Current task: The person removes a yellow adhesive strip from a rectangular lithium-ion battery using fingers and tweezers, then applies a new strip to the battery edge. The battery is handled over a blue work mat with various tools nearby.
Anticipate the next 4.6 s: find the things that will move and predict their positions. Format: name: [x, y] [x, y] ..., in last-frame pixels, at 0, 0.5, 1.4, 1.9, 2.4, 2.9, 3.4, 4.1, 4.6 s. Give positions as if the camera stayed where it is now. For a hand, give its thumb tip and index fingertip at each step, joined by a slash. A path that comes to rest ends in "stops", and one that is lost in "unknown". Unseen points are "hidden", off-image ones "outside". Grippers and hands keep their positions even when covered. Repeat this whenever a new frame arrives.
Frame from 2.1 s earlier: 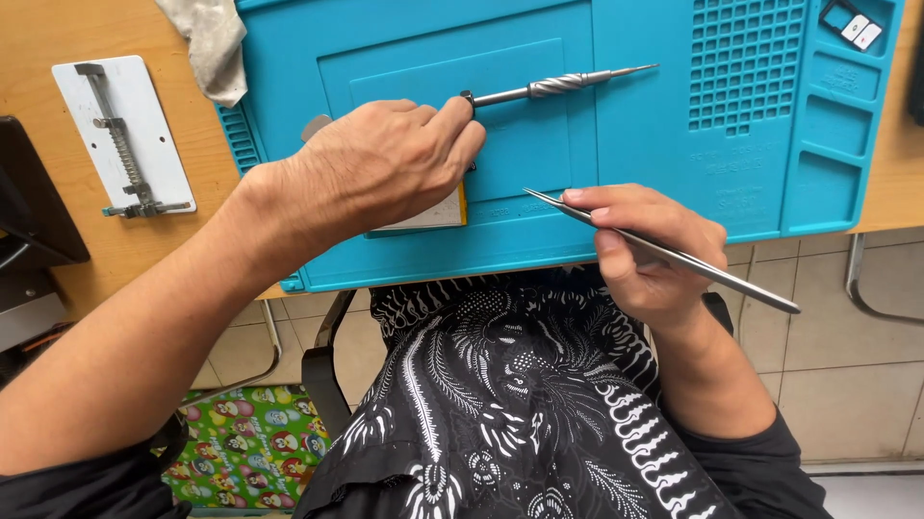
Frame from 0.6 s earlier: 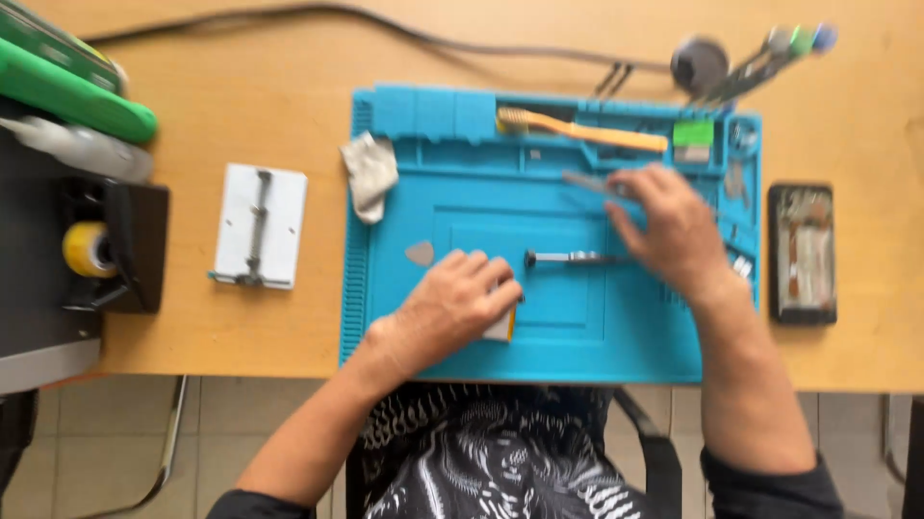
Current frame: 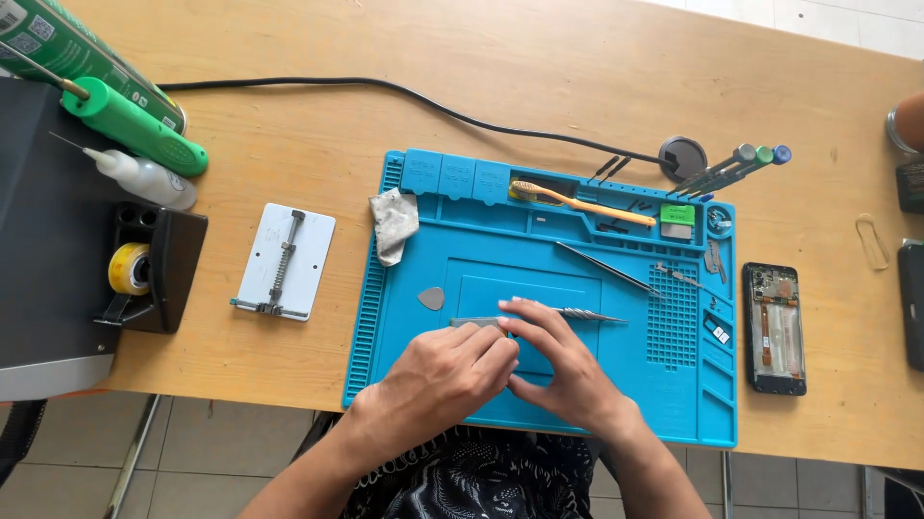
silver battery with yellow edges: [484, 332] [534, 368] [587, 349] [596, 338] [593, 338] [599, 333] stops
yellow adhesive strip: hidden [530, 357] [560, 340] [524, 352] [452, 348] [488, 348] [531, 348] [544, 361] [528, 353]
left hand: [508, 349]/[496, 363] [493, 357]/[489, 356] [525, 404]/[525, 399] [467, 385]/[465, 394] [490, 385]/[488, 393] [523, 362]/[526, 357] [527, 355]/[511, 358] [541, 351]/[530, 355] [517, 355]/[502, 353]
right hand: [504, 369]/[499, 323] [526, 370]/[540, 361] [587, 349]/[574, 308] [554, 350]/[617, 288] [572, 353]/[598, 299] [518, 403]/[533, 335] [518, 400]/[564, 337] [528, 385]/[533, 339] [571, 361]/[557, 331]

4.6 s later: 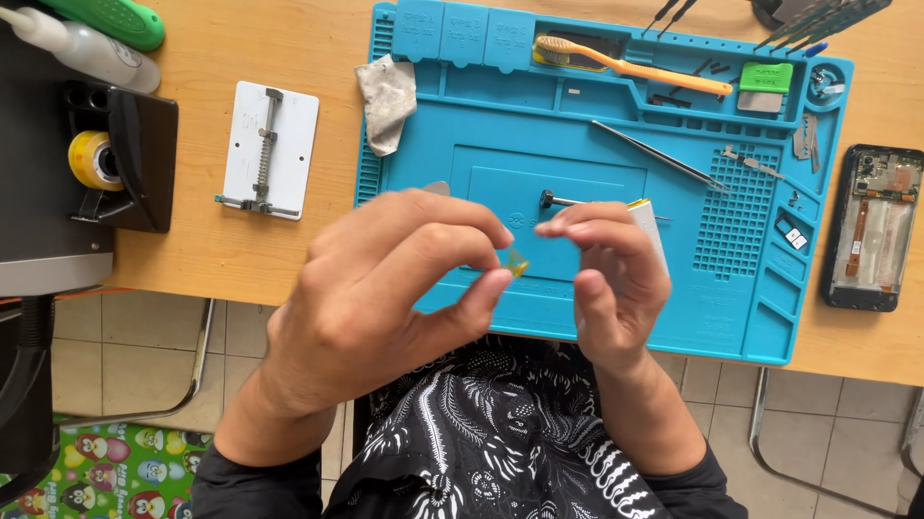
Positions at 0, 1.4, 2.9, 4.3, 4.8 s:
yellow adhesive strip: [518, 265] [575, 305] [541, 354] [548, 316] [549, 377]
left hand: [502, 267]/[483, 264] [500, 369]/[500, 352] [521, 367]/[517, 365] [520, 324]/[499, 317] [525, 399]/[508, 388]
right hand: [587, 275]/[574, 236] [706, 340]/[685, 244] [563, 329]/[551, 248] [579, 314]/[600, 301] [600, 341]/[602, 226]

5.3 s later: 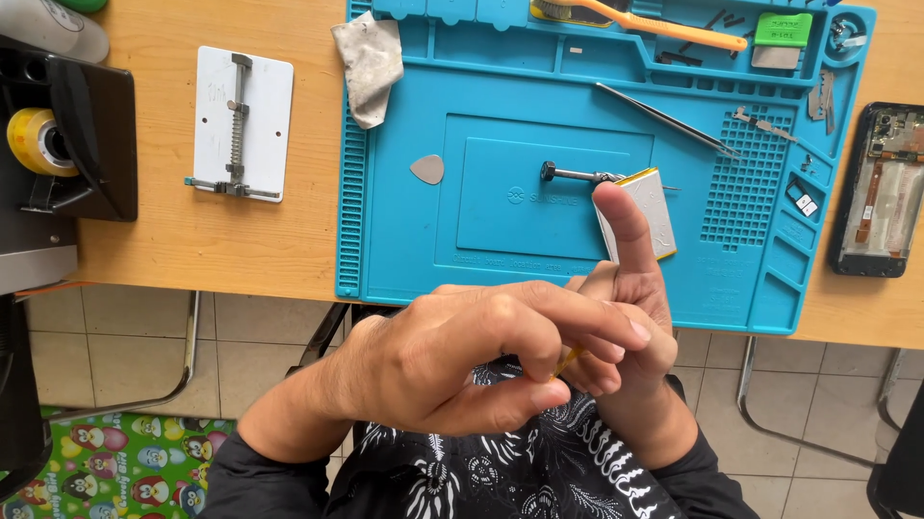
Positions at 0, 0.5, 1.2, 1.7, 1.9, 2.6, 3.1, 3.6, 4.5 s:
yellow adhesive strip: [569, 358] [575, 289] [577, 284] [596, 292] [595, 291] [824, 331] [838, 339] [822, 323] [840, 327]
left hand: [552, 391]/[528, 381] [523, 325]/[508, 316] [556, 336]/[542, 329] [597, 333]/[581, 313] [600, 331]/[581, 318] [859, 303]/[848, 284] [840, 289]/[857, 285] [808, 287]/[899, 267] [816, 280]/[895, 262]
right hand: [613, 314]/[604, 190] [569, 336]/[620, 346] [593, 300]/[587, 280] [598, 269]/[609, 268] [595, 254]/[614, 256] [809, 381]/[848, 373] [825, 363]/[846, 360] [795, 346]/[812, 351] [830, 364]/[843, 357]

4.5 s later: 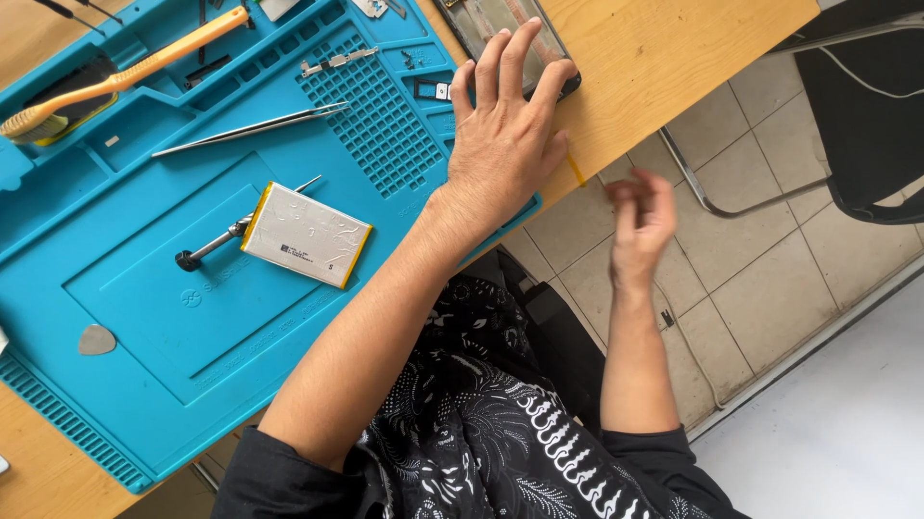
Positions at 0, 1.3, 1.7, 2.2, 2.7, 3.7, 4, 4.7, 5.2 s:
silver battery with yellow edges: [306, 235] [306, 235] [306, 235] [307, 243] [143, 154] [212, 187] [237, 180] [192, 211] [202, 217]
silver precision screwdriver: [243, 226] [243, 226] [243, 226] [208, 243] outside stops
left hand: [537, 138]/[563, 80] [549, 135]/[561, 76] [419, 142]/[398, 86] [206, 248]/[194, 249] [5, 194]/outside [123, 225]/[8, 168] [62, 229]/outside outside/[59, 224] [60, 221]/[48, 221]
right hand: [625, 189]/[631, 175] [634, 193]/[620, 152] [654, 215]/[666, 177] [291, 288]/[216, 216] [72, 166]/[13, 134] [215, 169]/[160, 149] [205, 161]/[154, 153] [155, 187]/[162, 209] [146, 212]/[164, 223]

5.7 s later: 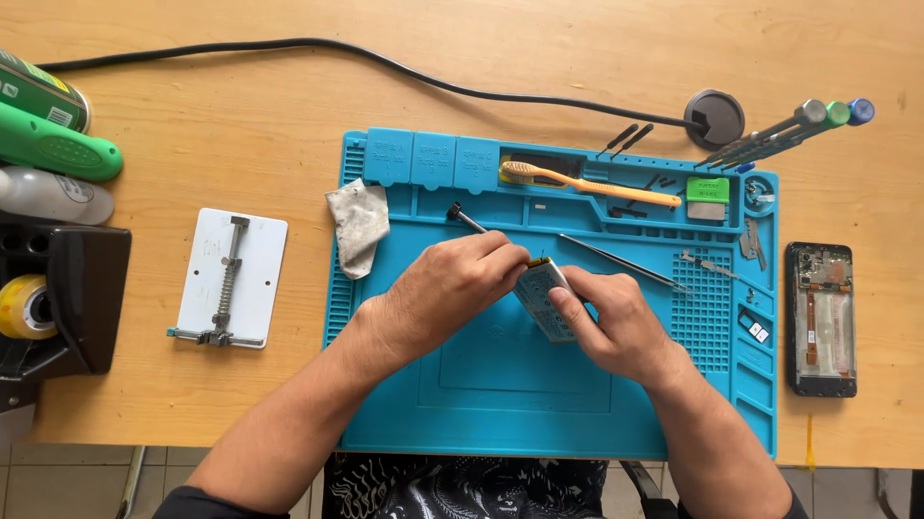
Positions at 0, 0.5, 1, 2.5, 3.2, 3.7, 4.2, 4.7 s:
silver battery with yellow edges: [547, 300] [556, 288] [558, 286] [571, 279] [563, 285] [561, 288] [574, 287] [583, 282]
left hand: [516, 264]/[516, 264] [545, 274]/[540, 284] [524, 257]/[521, 262] [543, 263]/[553, 269] [530, 256]/[520, 263] [528, 257]/[522, 263] [545, 271]/[547, 261] [511, 237]/[504, 243]
right hand: [556, 287]/[539, 299] [574, 282]/[563, 271] [562, 277]/[558, 264] [587, 266]/[582, 262] [571, 281]/[571, 269] [583, 276]/[582, 270] [597, 274]/[595, 269] [602, 268]/[605, 259]

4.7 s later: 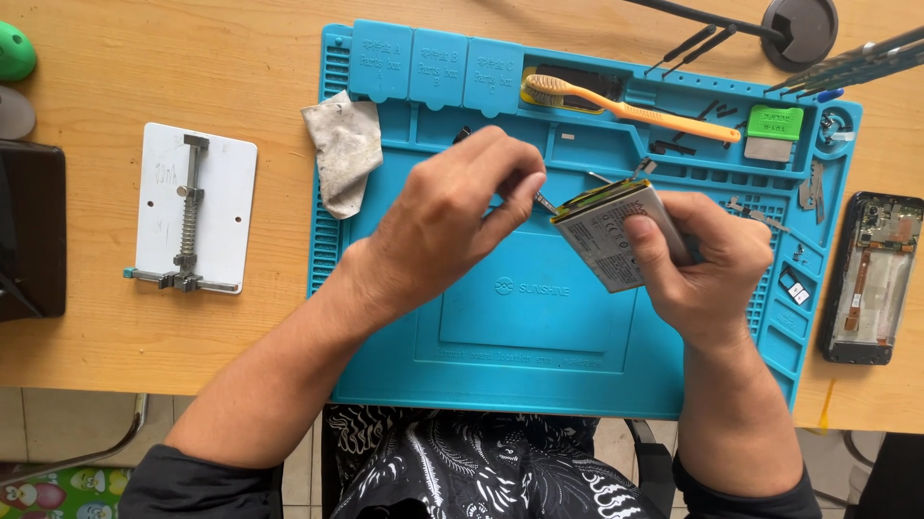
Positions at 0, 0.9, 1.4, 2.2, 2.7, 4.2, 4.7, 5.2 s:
silver battery with yellow edges: [618, 235] [611, 243] [604, 241] [590, 259] [614, 251] [590, 441] [561, 422] [547, 400]
left hand: [538, 176]/[528, 183] [554, 204]/[547, 217] [563, 206]/[557, 206] [566, 214]/[577, 189] [572, 235]/[583, 189] [517, 442]/[526, 422] [501, 393]/[509, 391] [519, 397]/[528, 376]
right hand: [639, 217]/[642, 205] [640, 221]/[634, 216] [626, 223]/[626, 216] [606, 244]/[608, 237] [643, 233]/[637, 220] [619, 405]/[670, 383] [590, 395]/[622, 352] [564, 405]/[558, 344]

